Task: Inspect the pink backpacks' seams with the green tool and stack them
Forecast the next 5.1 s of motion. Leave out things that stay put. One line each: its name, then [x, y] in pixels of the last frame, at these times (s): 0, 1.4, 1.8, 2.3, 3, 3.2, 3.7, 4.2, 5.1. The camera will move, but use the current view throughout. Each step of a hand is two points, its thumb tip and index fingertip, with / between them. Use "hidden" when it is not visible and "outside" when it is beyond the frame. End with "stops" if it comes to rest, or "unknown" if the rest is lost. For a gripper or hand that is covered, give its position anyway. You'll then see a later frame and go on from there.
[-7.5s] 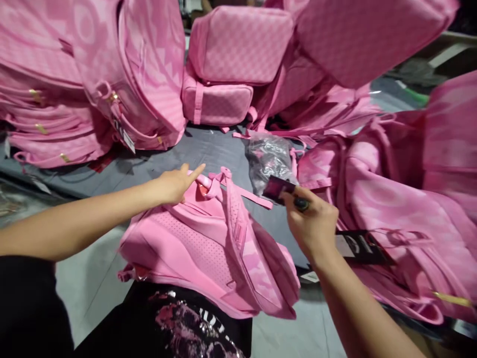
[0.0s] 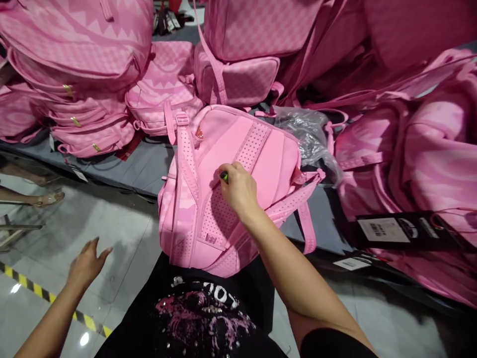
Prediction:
pink backpack: [231, 189] [210, 189] [205, 200] [210, 191] [214, 180] [212, 180] [207, 174] [210, 173] [219, 169]
green pen-shaped tool: [224, 177] [270, 224] [273, 224] [271, 221] [331, 220] [294, 213] [304, 203] [307, 198] [305, 190]
left hand: [117, 235]/[111, 229] [283, 196]/[258, 176] [262, 199]/[242, 177] [261, 192]/[251, 169] [267, 199]/[258, 193] [264, 190]/[255, 191] [264, 193]/[256, 198] [262, 193]/[254, 197] [263, 194]/[255, 194]
right hand: [222, 176]/[216, 173] [255, 220]/[263, 216] [262, 222]/[266, 217] [262, 219]/[265, 215] [348, 218]/[313, 204] [275, 198]/[271, 200] [275, 189]/[276, 201] [277, 185]/[277, 197] [272, 183]/[281, 193]

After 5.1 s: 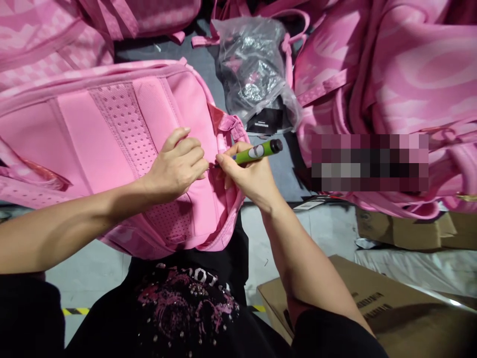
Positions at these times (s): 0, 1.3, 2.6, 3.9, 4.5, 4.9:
pink backpack: [130, 154] hidden [160, 215] [155, 206] [164, 208] [169, 210]
green pen-shaped tool: [250, 154] [360, 344] [199, 209] [190, 194] [196, 187] [196, 189]
left hand: [206, 168]/[199, 169] [163, 298]/[128, 302] [157, 167]/[174, 107] [143, 159]/[162, 108] [141, 152]/[168, 107] [121, 156]/[155, 104]
right hand: [207, 155]/[224, 163] [258, 272]/[279, 259] [167, 196]/[173, 185] [176, 193]/[169, 184] [181, 190]/[174, 181] [181, 189]/[171, 182]

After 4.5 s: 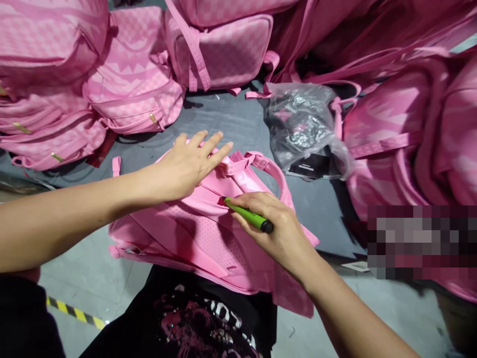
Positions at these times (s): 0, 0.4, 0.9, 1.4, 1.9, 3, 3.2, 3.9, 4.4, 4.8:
pink backpack: [209, 227] [213, 230] [215, 230] [217, 231] [222, 231] [212, 228] [211, 224] [211, 221] [210, 222] [192, 224]
green pen-shaped tool: [248, 215] [249, 217] [208, 201] [208, 199] [207, 202] [203, 197] [201, 196] [200, 197] [202, 201] [197, 195]
left hand: [200, 174]/[232, 145] [184, 174]/[224, 142] [179, 183]/[213, 133] [173, 173]/[206, 134] [175, 170]/[208, 136] [178, 170]/[209, 138] [177, 169]/[208, 138] [177, 170]/[207, 138] [177, 169]/[206, 138] [176, 166]/[201, 137]
right hand: [233, 214]/[227, 205] [233, 214]/[226, 205] [196, 196]/[191, 188] [196, 197]/[192, 186] [196, 198]/[188, 185] [189, 196]/[181, 183] [192, 197]/[184, 184] [190, 197]/[182, 183] [191, 198]/[180, 184] [193, 198]/[183, 191]

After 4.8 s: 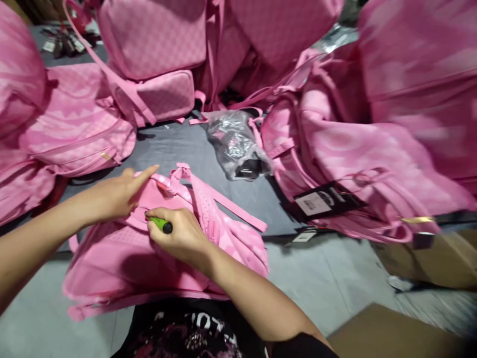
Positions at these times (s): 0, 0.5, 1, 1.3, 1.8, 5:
pink backpack: [164, 249] [168, 243] [176, 245] [173, 256] [163, 257] outside
pink backpack: [78, 119] [78, 119] [78, 119] [78, 119] [78, 119] [71, 144]
green pen-shaped tool: [159, 222] [218, 198] [269, 177] [181, 202] [163, 214] [257, 200]
small black card: hidden [255, 166] [256, 168] [161, 208] [153, 216] hidden
left hand: [139, 198]/[157, 168] [138, 198]/[157, 168] [140, 197]/[160, 168] [136, 201]/[154, 167] [122, 212]/[119, 184] [105, 169]/[98, 169]
right hand: [154, 225]/[146, 221] [252, 179]/[245, 175] [251, 174]/[246, 168] [171, 207]/[164, 206] [162, 216]/[157, 217] [219, 194]/[217, 184]

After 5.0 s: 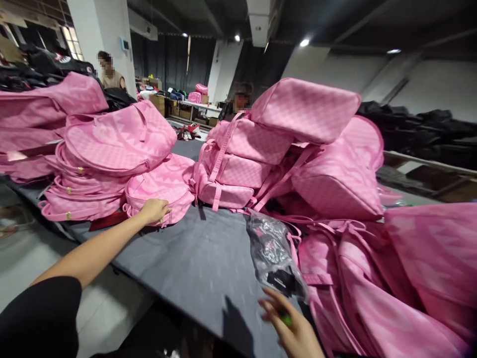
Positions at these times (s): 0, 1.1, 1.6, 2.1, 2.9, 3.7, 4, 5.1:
pink backpack: [162, 189] [153, 216] [191, 266] [196, 315] [188, 328] [206, 307] [203, 290] [203, 271]
green pen-shaped tool: [285, 319] [204, 245] [262, 260] [112, 326] outside outside outside [263, 335]
left hand: [170, 213]/[165, 210] [136, 221]/[132, 205] [136, 196]/[130, 180] [168, 218]/[176, 206] [220, 345]/[218, 317] [239, 259]/[227, 240] [227, 309]/[227, 280] [232, 303]/[226, 294]
right hand: [251, 289]/[249, 277] [190, 219]/[190, 225] [237, 249]/[244, 258] [120, 321]/[127, 305] outside outside/[247, 351] outside/[269, 350] [242, 309]/[244, 311]

